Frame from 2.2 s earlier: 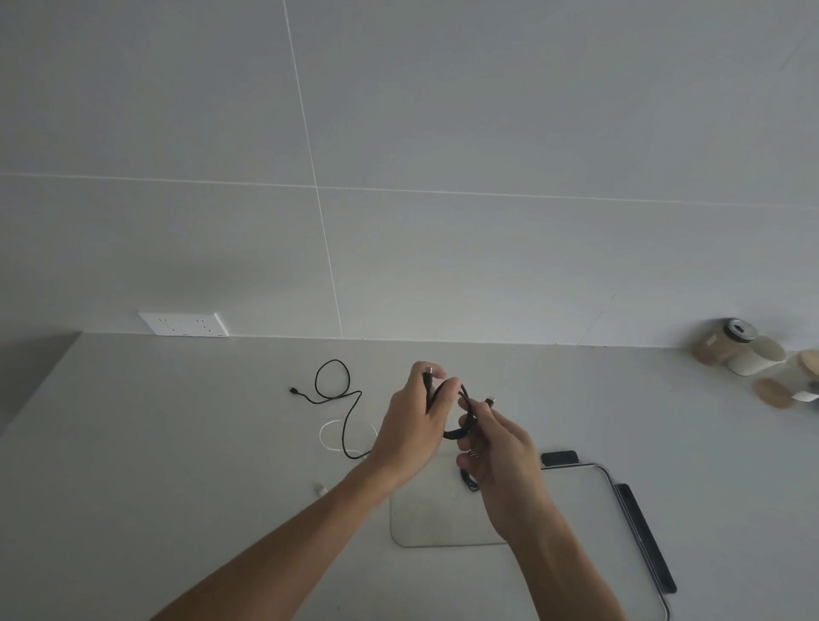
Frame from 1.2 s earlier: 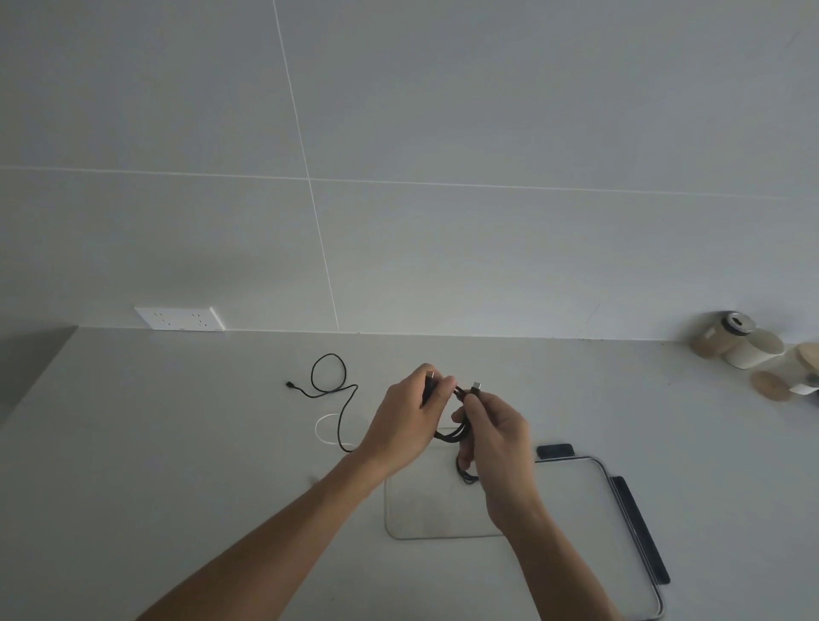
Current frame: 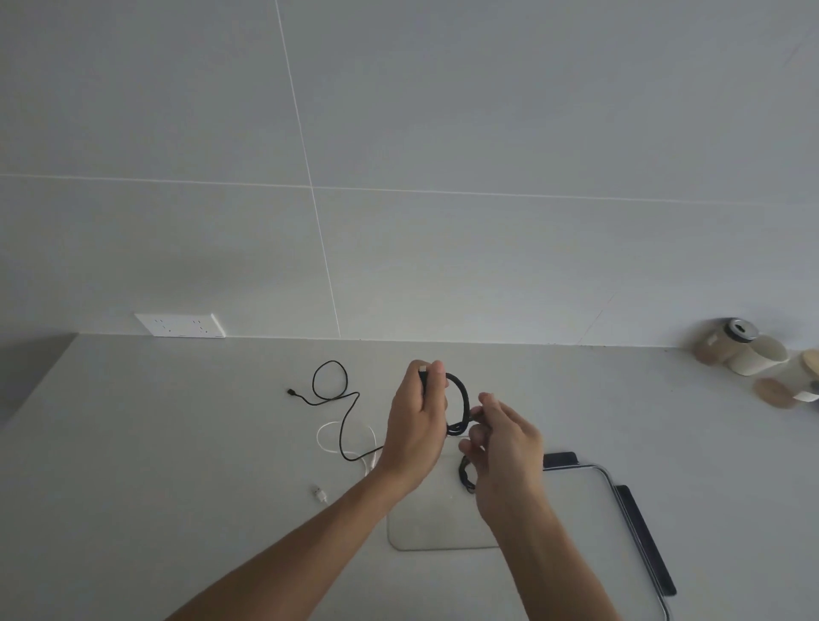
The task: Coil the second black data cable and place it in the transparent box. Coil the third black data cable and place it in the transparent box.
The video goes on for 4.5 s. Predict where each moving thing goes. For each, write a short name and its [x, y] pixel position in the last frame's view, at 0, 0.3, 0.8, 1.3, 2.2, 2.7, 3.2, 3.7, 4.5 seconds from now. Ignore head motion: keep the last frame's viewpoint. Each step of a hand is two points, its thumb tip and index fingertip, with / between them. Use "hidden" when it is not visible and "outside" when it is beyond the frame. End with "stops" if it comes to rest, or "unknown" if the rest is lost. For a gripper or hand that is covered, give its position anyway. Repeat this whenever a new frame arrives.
black data cable: [450, 403] [449, 411] [454, 412] [452, 415] [458, 430] [465, 452] [472, 504] [480, 514] [477, 515]
left hand: [436, 361]/[442, 388] [450, 367]/[438, 394] [451, 367]/[439, 396] [450, 378]/[443, 409] [470, 398]/[456, 419] [468, 442]/[443, 433] [470, 496]/[463, 493] [478, 511]/[466, 518] [360, 414]/[347, 407]
right hand: [483, 399]/[469, 407] [459, 413]/[443, 408] [462, 416]/[442, 416] [460, 400]/[461, 401] [463, 416]/[470, 419] [479, 461]/[477, 453] [495, 508]/[493, 506] [506, 523]/[500, 519] [407, 408]/[411, 409]

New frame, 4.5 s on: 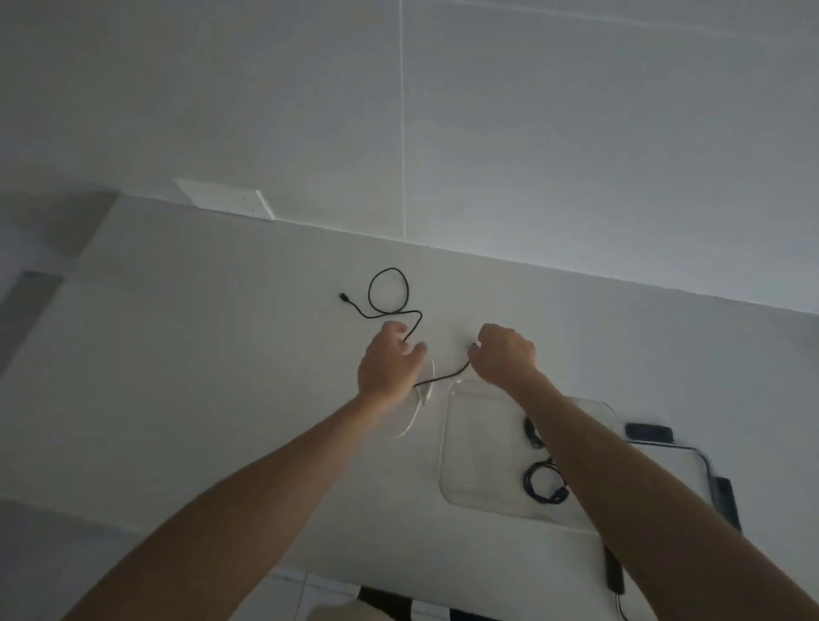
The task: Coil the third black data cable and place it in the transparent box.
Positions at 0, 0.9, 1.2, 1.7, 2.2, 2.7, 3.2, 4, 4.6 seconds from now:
black data cable: [403, 318] [421, 333] [431, 330] [429, 324] [407, 276] [414, 335] [454, 317] [445, 247] [448, 288]
left hand: [422, 344]/[407, 332] [428, 205]/[456, 234] [462, 190]/[478, 239] [401, 63]/[515, 117] [361, 220]/[427, 266] [324, 95]/[378, 91] [486, 248]/[546, 292] [456, 158]/[499, 177] [459, 202]/[518, 217]
right hand: [478, 344]/[482, 345] [430, 265]/[407, 260] [449, 259]/[422, 242] [419, 296]/[428, 364] [373, 168]/[447, 205] [389, 332]/[393, 394] [490, 274]/[517, 300] [464, 393]/[461, 448] [500, 366]/[498, 396]

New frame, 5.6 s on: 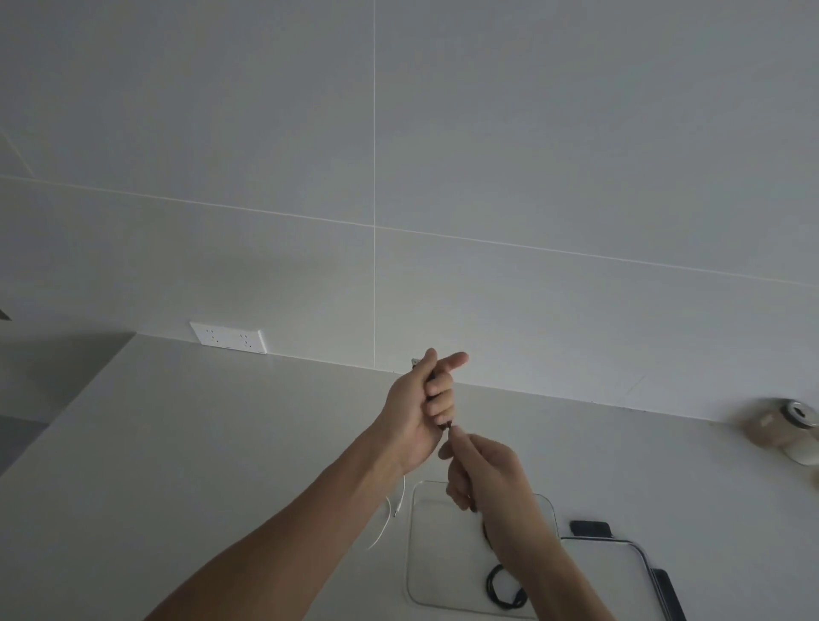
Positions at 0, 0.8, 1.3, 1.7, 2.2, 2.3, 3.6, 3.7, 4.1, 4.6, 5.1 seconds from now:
black data cable: [439, 397] [462, 419] [451, 405] [481, 426] [474, 443] [475, 445] [479, 451] [478, 452] [478, 452] [480, 450] [486, 466]
left hand: [437, 354]/[469, 362] [459, 372]/[459, 400] [446, 363]/[439, 383] [483, 380]/[475, 403] [469, 395]/[466, 418] [471, 403]/[468, 425] [478, 411]/[465, 441] [478, 409]/[460, 438] [479, 411]/[460, 442] [487, 406]/[476, 444] [489, 429]/[483, 458]
right hand: [449, 427]/[445, 462] [480, 425]/[471, 442] [502, 477]/[498, 467] [485, 459]/[479, 454] [474, 454]/[473, 463] [473, 453]/[472, 463] [493, 455]/[471, 443] [492, 457]/[474, 450] [497, 452]/[485, 446] [493, 446]/[490, 433] [504, 447]/[495, 454]

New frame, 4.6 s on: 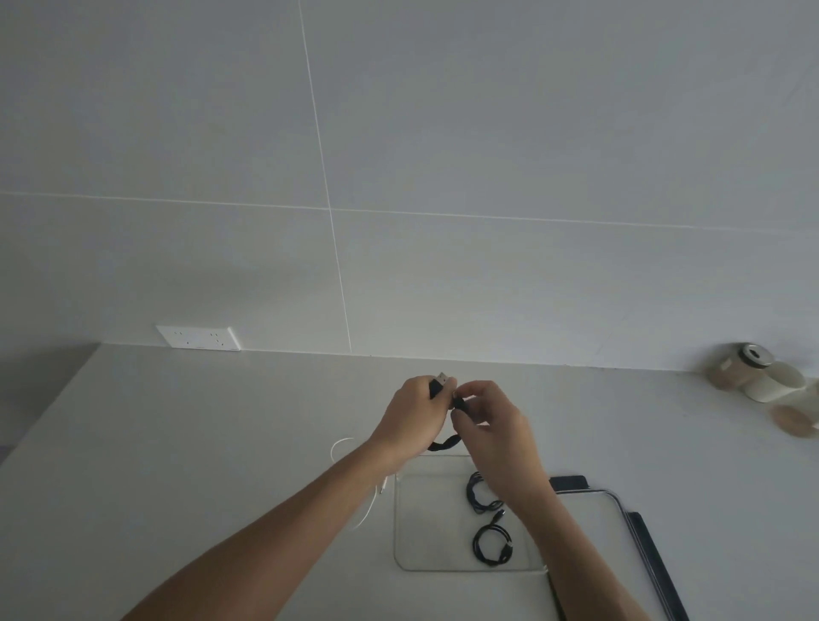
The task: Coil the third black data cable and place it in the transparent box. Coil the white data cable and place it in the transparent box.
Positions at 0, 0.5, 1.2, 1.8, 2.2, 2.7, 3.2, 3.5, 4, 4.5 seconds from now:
black data cable: [449, 417] [457, 432] [456, 460] [447, 508] [445, 507] [444, 501] [421, 506] [421, 506] [421, 506] [436, 501]
left hand: [452, 374]/[443, 412] [456, 397]/[453, 424] [451, 444]/[445, 439] [432, 498]/[429, 485] [424, 493]/[431, 496] [438, 501]/[436, 491] [397, 436]/[407, 440] [334, 469]/[340, 462] [382, 457]/[384, 465] [421, 475]/[416, 465]
right hand: [460, 411]/[456, 400] [472, 413]/[465, 420] [472, 464]/[470, 462] [463, 507]/[457, 502] [462, 509]/[456, 507] [460, 512]/[445, 513] [463, 493]/[449, 484] [427, 446]/[417, 439] [444, 511]/[448, 521] [452, 501]/[455, 502]

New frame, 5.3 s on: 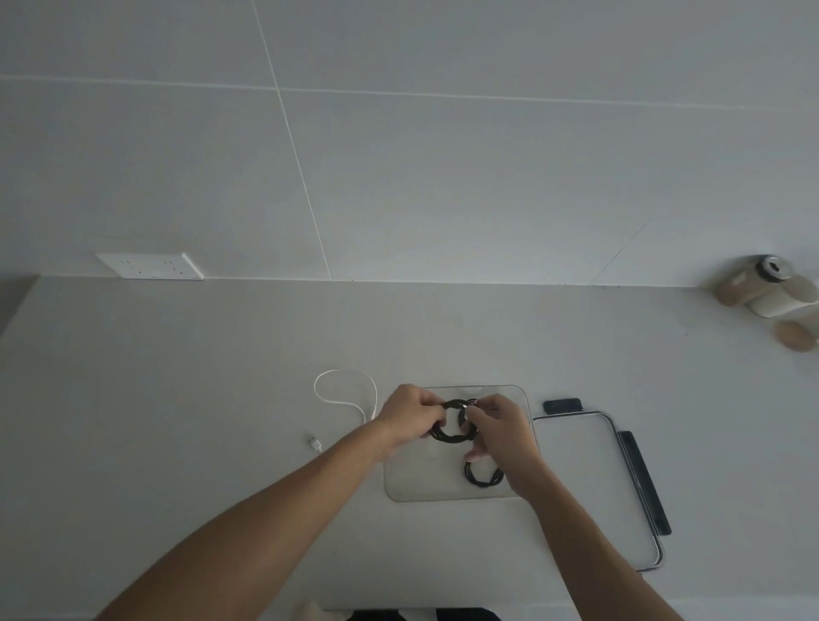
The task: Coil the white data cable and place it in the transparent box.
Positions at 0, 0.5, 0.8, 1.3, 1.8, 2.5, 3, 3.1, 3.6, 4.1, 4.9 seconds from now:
black data cable: [452, 421] [452, 429] [450, 436] [442, 433] [442, 434] [440, 426] [438, 419] stops
white data cable: [346, 402] [346, 402] [346, 402] [346, 402] [346, 402] [346, 402] [346, 402] [346, 402] [346, 402] [341, 426] [321, 408]
left hand: [440, 416]/[450, 414] [446, 419]/[444, 425] [438, 420]/[445, 436] [427, 418]/[436, 429] [437, 416]/[444, 423] [434, 415]/[434, 406] [422, 424]/[426, 406] [420, 420]/[430, 408] [326, 415]/[300, 411] [312, 446]/[309, 454] [304, 311]/[336, 327]
right hand: [472, 415]/[470, 416] [467, 417]/[462, 417] [469, 425]/[462, 425] [460, 423]/[454, 431] [458, 430]/[454, 425] [454, 445]/[445, 440] [456, 442]/[449, 441] [459, 439]/[452, 440] [355, 378]/[358, 367] [351, 403]/[355, 391] [314, 360]/[307, 382]

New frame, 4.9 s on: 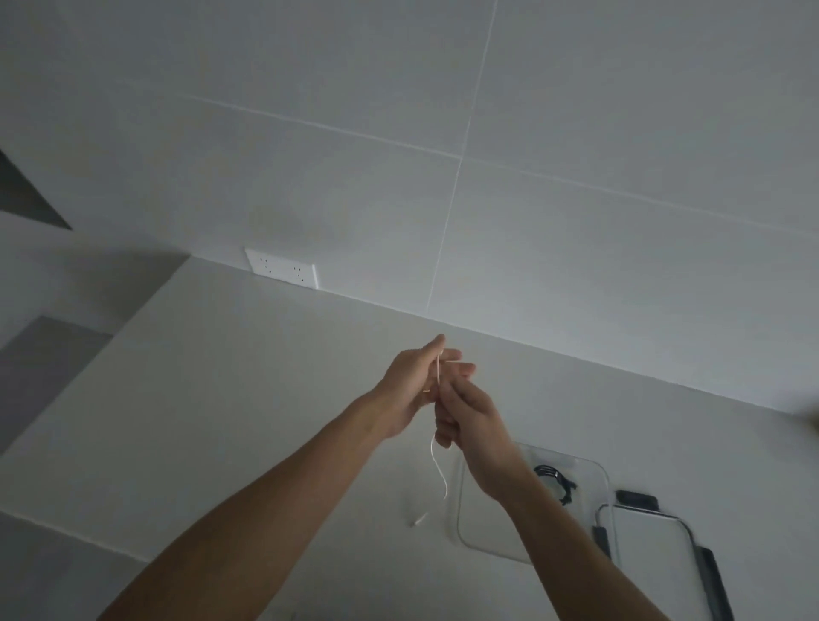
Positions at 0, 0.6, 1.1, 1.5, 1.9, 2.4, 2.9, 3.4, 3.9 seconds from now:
white data cable: [438, 429] [532, 402] [569, 371] [583, 375] [601, 393] [595, 386] [590, 390] [637, 426] [626, 441]
left hand: [443, 339]/[461, 360] [534, 300]/[571, 335] [558, 351]/[595, 397] [574, 326]/[598, 371] [623, 321]/[658, 351] [595, 367]/[608, 410] [579, 339]/[604, 354] [632, 369]/[637, 397] [633, 397]/[638, 439]
right hand: [445, 383]/[437, 402] [527, 407]/[543, 454] [590, 304]/[629, 342] [596, 387]/[597, 422] [596, 409]/[603, 475] [608, 374]/[613, 405] [598, 440]/[579, 442] [695, 456]/[642, 430] [622, 437]/[597, 437]

